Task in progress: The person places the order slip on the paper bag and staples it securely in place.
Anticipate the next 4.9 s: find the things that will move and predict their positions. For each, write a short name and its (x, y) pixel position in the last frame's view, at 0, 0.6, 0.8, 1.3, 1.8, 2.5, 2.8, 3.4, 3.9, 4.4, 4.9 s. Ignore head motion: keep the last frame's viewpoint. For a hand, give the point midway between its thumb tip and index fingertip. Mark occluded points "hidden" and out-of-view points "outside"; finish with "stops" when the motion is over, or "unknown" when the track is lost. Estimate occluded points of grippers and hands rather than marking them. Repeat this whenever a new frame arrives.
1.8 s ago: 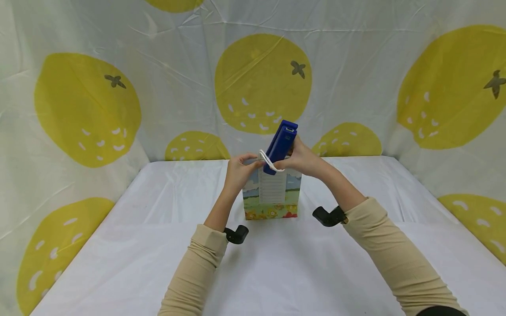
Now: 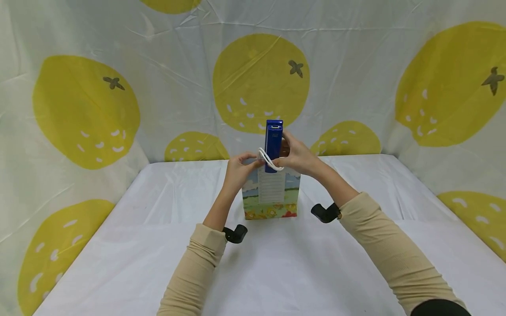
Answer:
left hand: (269, 159) (269, 159) (271, 162) (275, 166) (278, 168) stops
right hand: (277, 147) (279, 146) (279, 146) (279, 146) (279, 147) (280, 146) (279, 152) (276, 158) stops

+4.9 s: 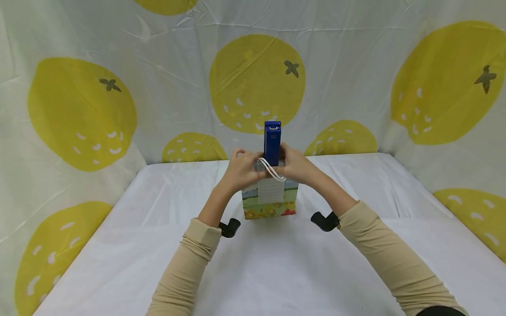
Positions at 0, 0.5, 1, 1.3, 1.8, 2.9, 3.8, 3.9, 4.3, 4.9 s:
blue stapler: (272, 146) (271, 145) (271, 144) (274, 142) (278, 141) (296, 132) (311, 132) (313, 132) (326, 136) (329, 144)
left hand: (275, 164) (276, 164) (276, 161) (274, 162) (268, 163) (261, 162) stops
right hand: (274, 159) (274, 161) (274, 159) (276, 157) (279, 152) (294, 136) (316, 129) (319, 129) (337, 132) (341, 139)

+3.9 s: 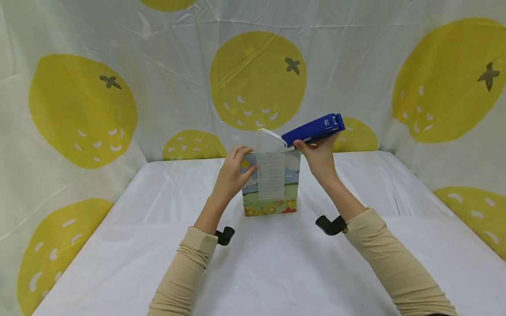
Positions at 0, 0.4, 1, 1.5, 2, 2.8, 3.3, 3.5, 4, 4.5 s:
blue stapler: (314, 130) (327, 134) (330, 142) (334, 150) (333, 159) (337, 176) (342, 186) (344, 191) (347, 200) (345, 207)
left hand: (261, 159) (260, 158) (259, 158) (255, 159) (251, 162) (246, 165) (243, 169) (242, 170) (240, 174) (237, 179)
right hand: (320, 127) (339, 130) (342, 137) (349, 147) (346, 159) (348, 176) (353, 186) (356, 189) (362, 198) (359, 212)

